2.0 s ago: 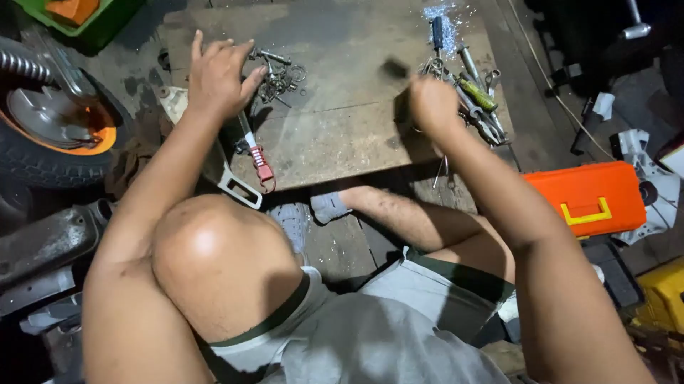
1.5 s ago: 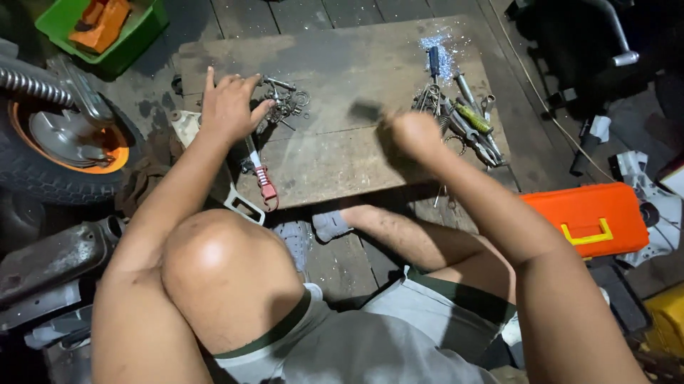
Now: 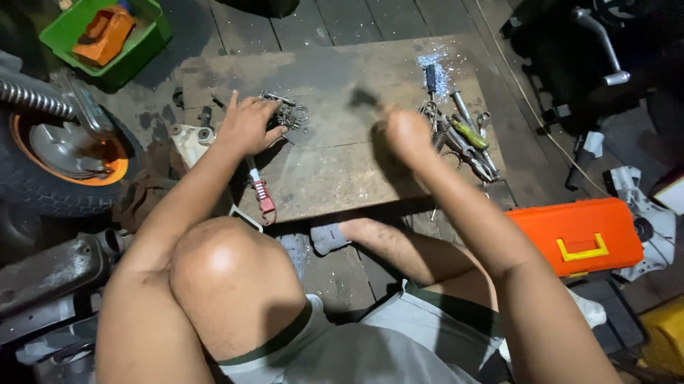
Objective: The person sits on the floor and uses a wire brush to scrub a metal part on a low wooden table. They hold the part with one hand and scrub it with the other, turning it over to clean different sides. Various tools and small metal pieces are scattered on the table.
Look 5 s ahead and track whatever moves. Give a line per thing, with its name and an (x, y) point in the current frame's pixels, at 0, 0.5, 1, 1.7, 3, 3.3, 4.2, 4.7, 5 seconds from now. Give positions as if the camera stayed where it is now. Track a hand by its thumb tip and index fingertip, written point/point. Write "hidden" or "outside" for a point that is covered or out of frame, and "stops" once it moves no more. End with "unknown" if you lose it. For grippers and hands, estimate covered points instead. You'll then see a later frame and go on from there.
black tail-handled brush: (374, 105) (392, 91) (436, 84) (369, 113) (345, 144) stops
left hand: (281, 129)/(278, 103) (279, 126)/(274, 101) (281, 124)/(275, 100) (280, 124)/(275, 100) (277, 121)/(272, 96) (275, 121)/(270, 95) stops
right hand: (391, 117)/(392, 121) (405, 100)/(408, 108) (444, 92)/(447, 93) (386, 129)/(385, 129) (353, 155)/(356, 147) stops

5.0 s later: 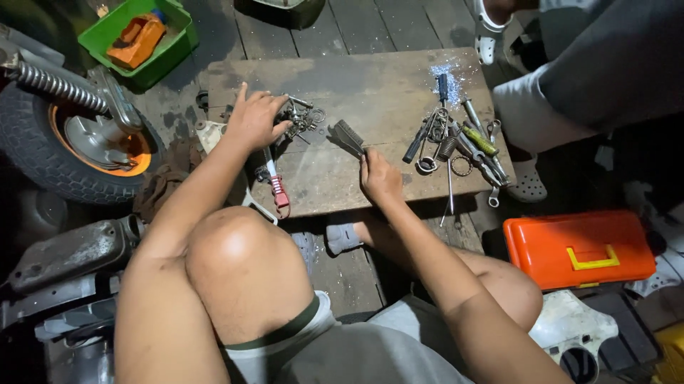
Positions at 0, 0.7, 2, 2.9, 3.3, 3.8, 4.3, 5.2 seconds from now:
black tail-handled brush: (356, 147) (353, 152) (397, 142) (392, 156) stops
wire brush with red and white handle: (270, 167) (270, 167) (270, 167) (270, 167) (270, 167) (269, 153) (262, 152) (310, 156)
pale metal bracket plate: (214, 144) (214, 144) (214, 144) (214, 144) (222, 153) (230, 150) (195, 162) (179, 182)
left hand: (288, 121)/(285, 99) (292, 123)/(291, 101) (254, 122)/(244, 96) (233, 151)/(210, 120) (229, 154)/(212, 126) (233, 151)/(200, 122) (227, 133)/(197, 147) (250, 167)/(209, 150)
right hand: (363, 158)/(367, 155) (361, 161)/(365, 161) (402, 163)/(407, 155) (313, 191)/(324, 169) (283, 205)/(291, 178) (263, 202)/(277, 171) (263, 194)/(270, 169) (304, 193)/(309, 162)

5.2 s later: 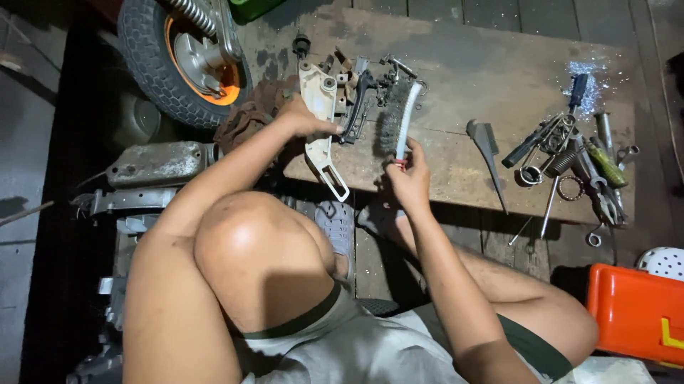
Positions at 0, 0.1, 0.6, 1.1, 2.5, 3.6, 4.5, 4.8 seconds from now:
wire brush with red and white handle: (403, 133) (407, 137) (434, 154) (481, 140) (449, 147) (444, 142) (424, 142) (429, 127)
pale metal bracket plate: (320, 128) (316, 126) (352, 103) (398, 140) (417, 140) (415, 143) (411, 141) (410, 140)
left hand: (339, 131)/(303, 104) (338, 132)/(300, 107) (346, 126)/(344, 71) (393, 159)/(401, 112) (411, 160)/(400, 120) (413, 162)/(401, 122) (415, 160)/(400, 122) (413, 158)/(386, 135)
right hand: (386, 169)/(400, 140) (392, 174)/(403, 145) (426, 185)/(441, 156) (477, 179)/(490, 153) (454, 185)/(457, 158) (444, 181)/(453, 155) (442, 177)/(436, 155) (448, 146)/(444, 149)

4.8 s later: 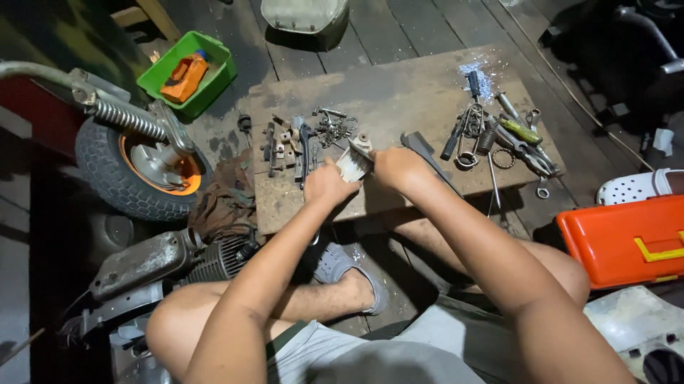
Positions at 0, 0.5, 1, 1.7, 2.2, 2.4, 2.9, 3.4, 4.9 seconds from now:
wire brush with red and white handle: (363, 153) (362, 162) (356, 168) (361, 170) (367, 178) (370, 166) (382, 170) (371, 175) (374, 173)
left hand: (360, 182)/(332, 172) (354, 195)/(331, 174) (354, 191)/(336, 178) (353, 195)/(335, 177) (353, 197)/(333, 173) (355, 198)/(333, 174) (356, 199)/(334, 173) (352, 201)/(337, 172) (355, 195)/(344, 171)
right hand: (382, 161)/(381, 165) (379, 179)/(372, 167) (373, 197)/(366, 176) (379, 207)/(373, 178) (382, 212)/(379, 187) (382, 197)/(382, 175) (386, 195)/(389, 177) (375, 201)/(377, 184) (382, 193)/(381, 178)

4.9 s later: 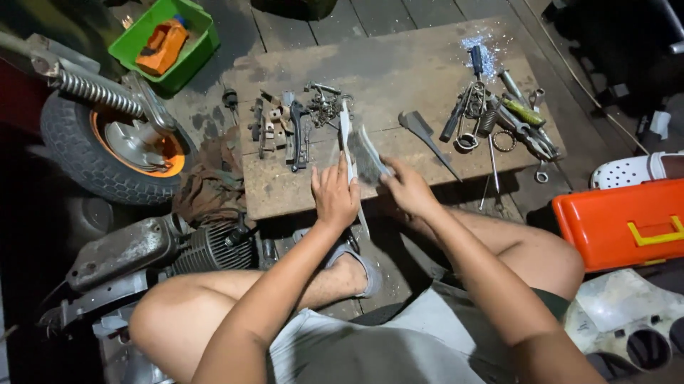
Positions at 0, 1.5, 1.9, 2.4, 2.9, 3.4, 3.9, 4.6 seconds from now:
wire brush with red and white handle: (375, 158) (373, 173) (379, 154) (372, 160) (371, 159) (367, 164) (368, 165) (386, 160)
right hand: (383, 179)/(382, 163) (381, 193)/(379, 178) (386, 173)/(387, 156) (379, 181)/(378, 165) (378, 180)/(378, 164) (370, 187)/(375, 171) (371, 187)/(374, 169) (394, 182)/(396, 167)

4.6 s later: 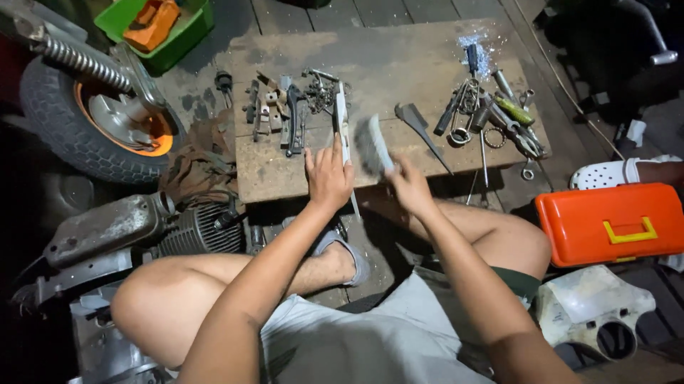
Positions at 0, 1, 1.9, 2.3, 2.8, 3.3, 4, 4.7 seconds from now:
wire brush with red and white handle: (381, 150) (373, 147) (367, 144) (371, 140) (374, 136) (367, 147) (379, 162) (373, 153)
right hand: (387, 173)/(389, 158) (374, 168)/(376, 155) (369, 163)/(371, 148) (375, 157)/(378, 144) (375, 156)/(379, 144) (370, 170)/(373, 155) (393, 186)/(392, 170) (380, 176)/(379, 161)

